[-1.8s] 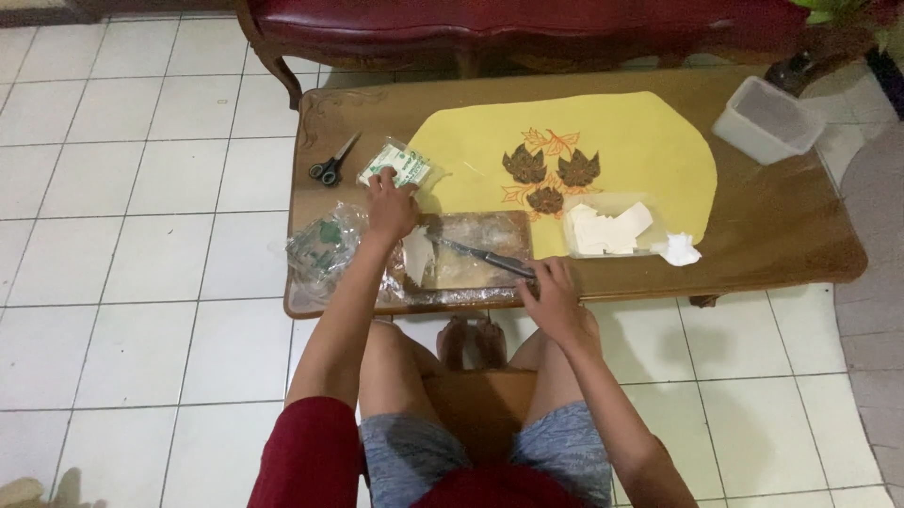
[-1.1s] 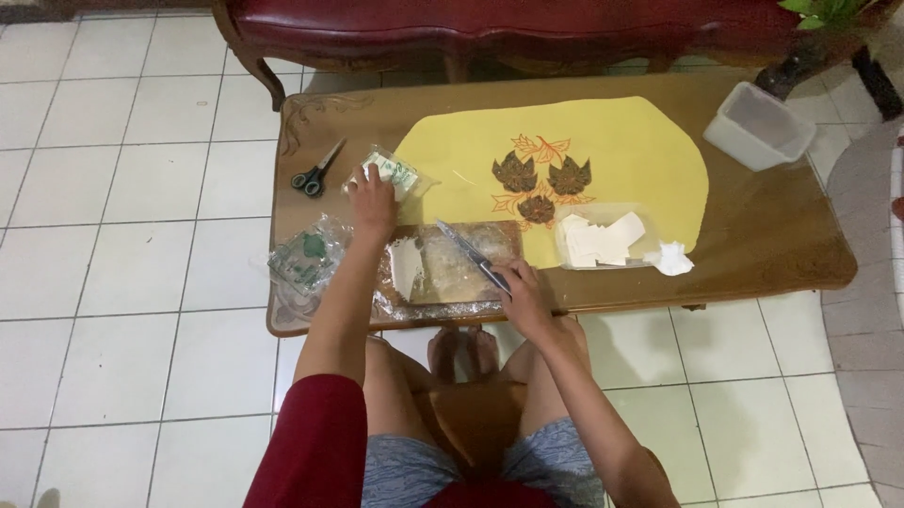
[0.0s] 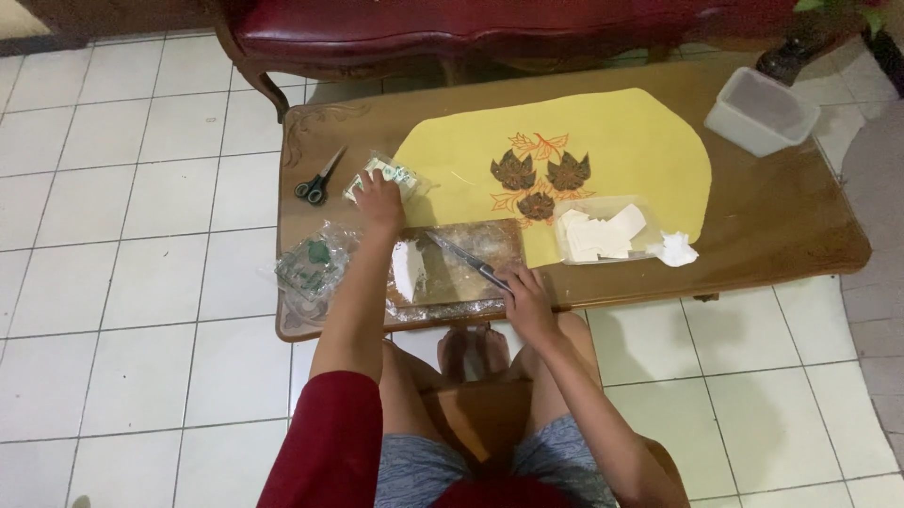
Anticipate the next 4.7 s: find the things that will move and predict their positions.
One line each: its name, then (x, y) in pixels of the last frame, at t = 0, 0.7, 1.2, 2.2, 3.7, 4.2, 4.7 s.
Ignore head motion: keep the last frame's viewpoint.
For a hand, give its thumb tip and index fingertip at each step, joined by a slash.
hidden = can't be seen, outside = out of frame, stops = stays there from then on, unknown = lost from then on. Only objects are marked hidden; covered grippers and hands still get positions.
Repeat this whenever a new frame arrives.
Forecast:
left hand: (387, 201)/(392, 195) (374, 191)/(373, 191) (385, 205)/(388, 192) (377, 188)/(373, 187) (387, 182)/(380, 179) (381, 188)/(373, 193) (368, 194)/(365, 203)

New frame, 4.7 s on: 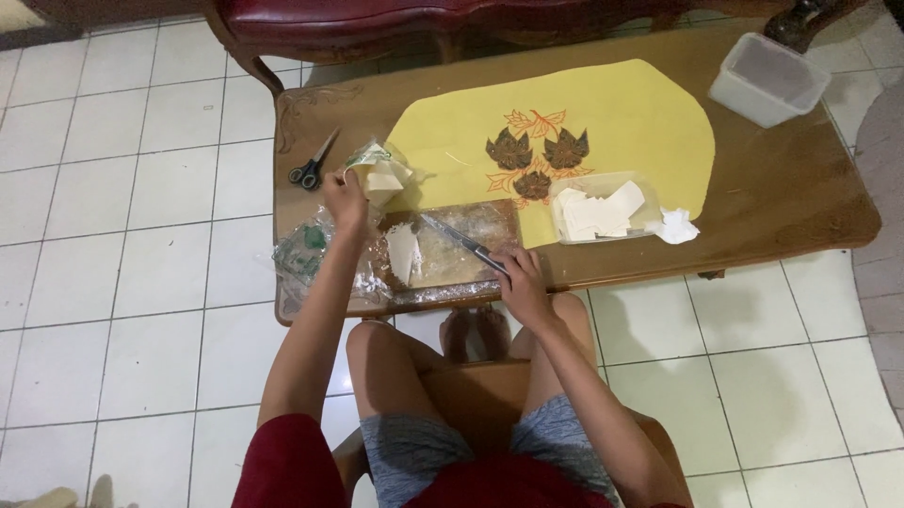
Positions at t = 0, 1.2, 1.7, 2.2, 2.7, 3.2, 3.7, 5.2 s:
black-handled kitchen knife: (468, 244) (384, 259) (335, 281) (343, 285) (347, 286) (430, 242) (499, 228) (490, 232)
square pale dough wrapper: (370, 179) (302, 248) (290, 254) (279, 241) (211, 220) (320, 247) (403, 254) (414, 232)
square pale dough wrapper: (384, 183) (288, 265) (276, 264) (289, 264) stops
left hand: (360, 176)/(357, 185) (286, 247)/(286, 252) (284, 252)/(279, 256) (248, 237)/(255, 243) (175, 224)/(190, 218) (308, 240)/(308, 226) (368, 245)/(371, 226) (398, 240)/(399, 224)
right hand: (498, 272)/(490, 259) (427, 290)/(405, 261) (389, 312)/(362, 286) (398, 314)/(372, 289) (389, 310)/(368, 288) (450, 288)/(450, 251) (503, 251)/(499, 245) (491, 248)/(486, 247)

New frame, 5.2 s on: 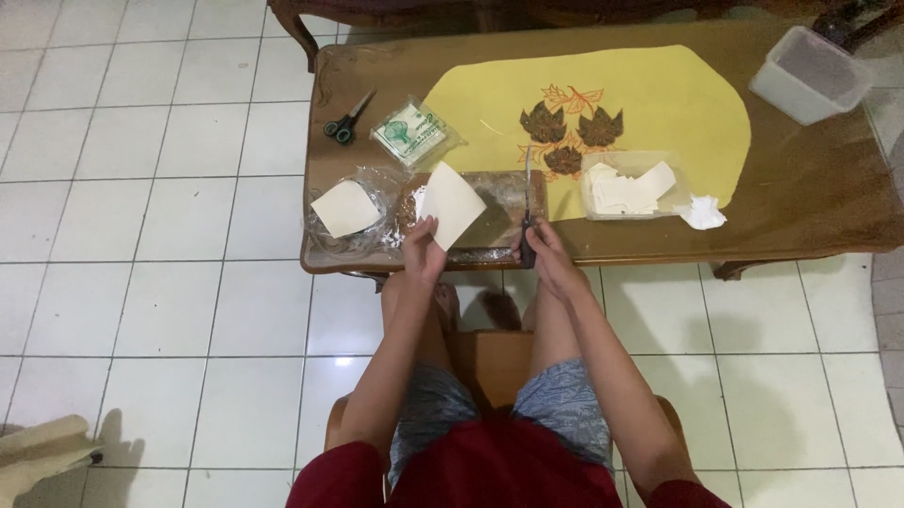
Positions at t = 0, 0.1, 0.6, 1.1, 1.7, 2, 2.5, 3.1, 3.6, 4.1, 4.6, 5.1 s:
black-handled kitchen knife: (527, 210) (523, 210) (527, 208) (529, 221) (485, 242) (470, 254) (470, 256) (477, 245) (473, 256) (466, 259) (470, 254) (481, 242)
square pale dough wrapper: (451, 205) (454, 207) (447, 210) (450, 221) (457, 224) (454, 229) (455, 231) stops
left hand: (435, 210)/(436, 195) (431, 208)/(436, 194) (425, 210)/(435, 203) (435, 216)/(445, 204) (461, 240)/(450, 212) (449, 250)/(448, 223) (446, 251)/(448, 221) (447, 252)/(449, 222) (449, 254)/(451, 228) (443, 250)/(447, 220) (442, 251)/(445, 224) (446, 253)/(451, 227)
right hand: (527, 226)/(521, 225) (524, 228)/(517, 226) (529, 228)/(521, 224) (530, 237)/(524, 236) (500, 258)/(500, 247) (491, 267)/(495, 258) (494, 271)/(495, 261) (503, 261)/(504, 254) (498, 266)/(497, 258) (498, 271)/(496, 264) (497, 266)/(500, 259) (502, 260)/(504, 253)

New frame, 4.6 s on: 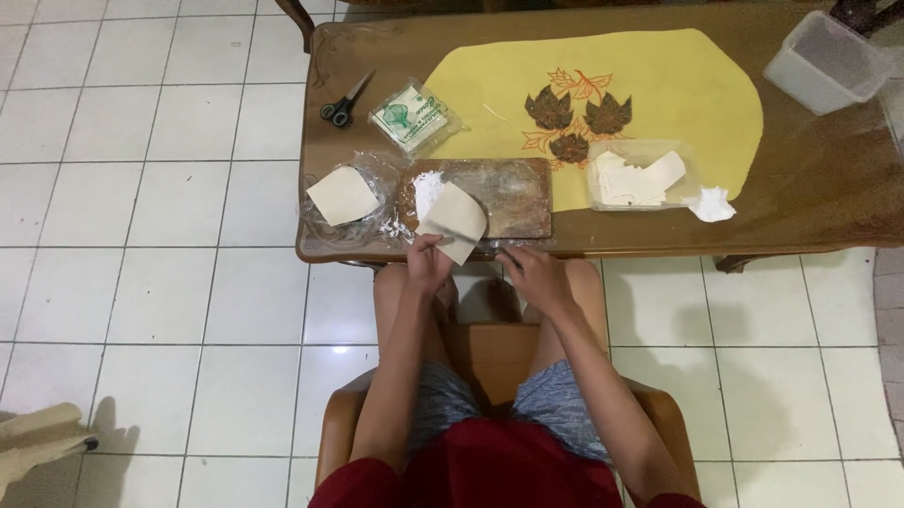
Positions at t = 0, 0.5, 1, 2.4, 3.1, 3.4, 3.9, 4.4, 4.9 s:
black-handled kitchen knife: (470, 241) (482, 229) (489, 218) (470, 249) (470, 251) (474, 242) (481, 231) stops
left hand: (442, 238)/(445, 211) (446, 240)/(451, 214) (439, 233)/(447, 207) (424, 221)/(442, 195) (418, 223)/(436, 199) (418, 220)/(439, 194) (420, 229)/(437, 203) stops
right hand: (499, 254)/(501, 247) (504, 248)/(506, 241) (512, 240)/(511, 232) (494, 264)/(496, 256) (496, 261)/(494, 258) (500, 258)/(498, 251) (504, 249)/(506, 245) stops

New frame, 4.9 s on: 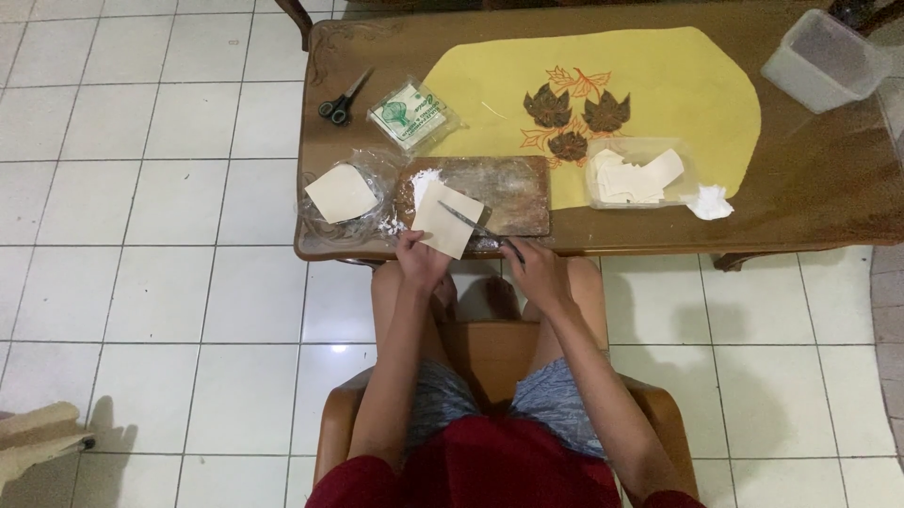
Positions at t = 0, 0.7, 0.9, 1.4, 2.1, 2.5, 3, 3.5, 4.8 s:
black-handled kitchen knife: (480, 229) (485, 222) (496, 219) (471, 239) (473, 237) (474, 237) (473, 241) (478, 235) (531, 190)
square pale dough wrapper: (446, 219) (448, 219) (446, 220) (449, 220) (451, 221) (457, 224) (455, 224) (450, 223) (475, 235)
left hand: (419, 230)/(439, 203) (421, 230)/(438, 205) (420, 230)/(436, 205) (423, 228)/(438, 203) (425, 229)/(441, 208) (432, 233)/(446, 213) (429, 227)/(444, 207) (423, 225)/(439, 204) (452, 233)/(467, 215)
right hand: (503, 248)/(503, 241) (503, 243)/(509, 234) (509, 240)/(516, 234) (497, 257)/(499, 249) (502, 257)/(500, 248) (502, 252)/(500, 244) (500, 256)/(500, 249) (502, 253)/(500, 245) (507, 229)/(519, 235)

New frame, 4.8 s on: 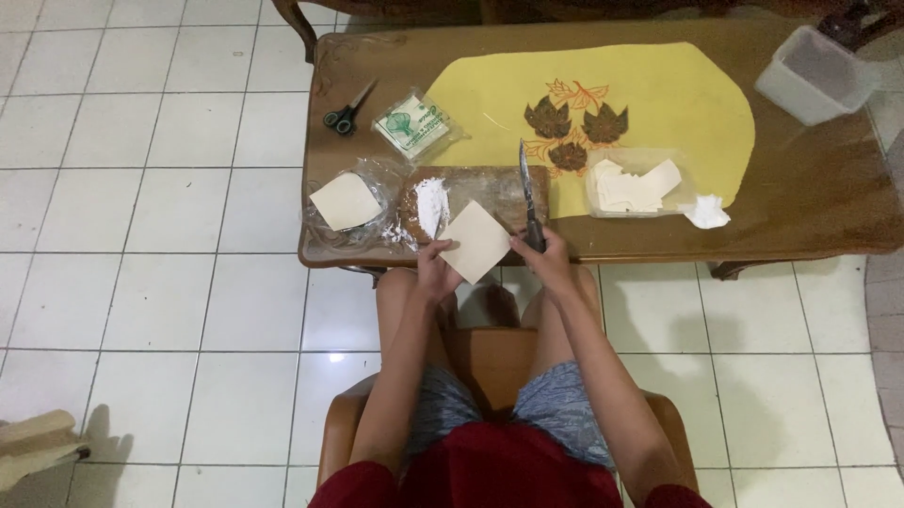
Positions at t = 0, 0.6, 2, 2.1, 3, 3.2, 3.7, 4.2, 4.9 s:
black-handled kitchen knife: (530, 198) (526, 173) (512, 233) (505, 234) (484, 252) (485, 249) (483, 251) (487, 245) (478, 254)
square pale dough wrapper: (475, 241) (489, 220) (466, 229) (465, 229) (461, 231) stops
right hand: (506, 236)/(518, 242) (511, 218)/(521, 228) (520, 250)/(521, 243) (514, 256)/(518, 247) (502, 265)/(502, 262) stops

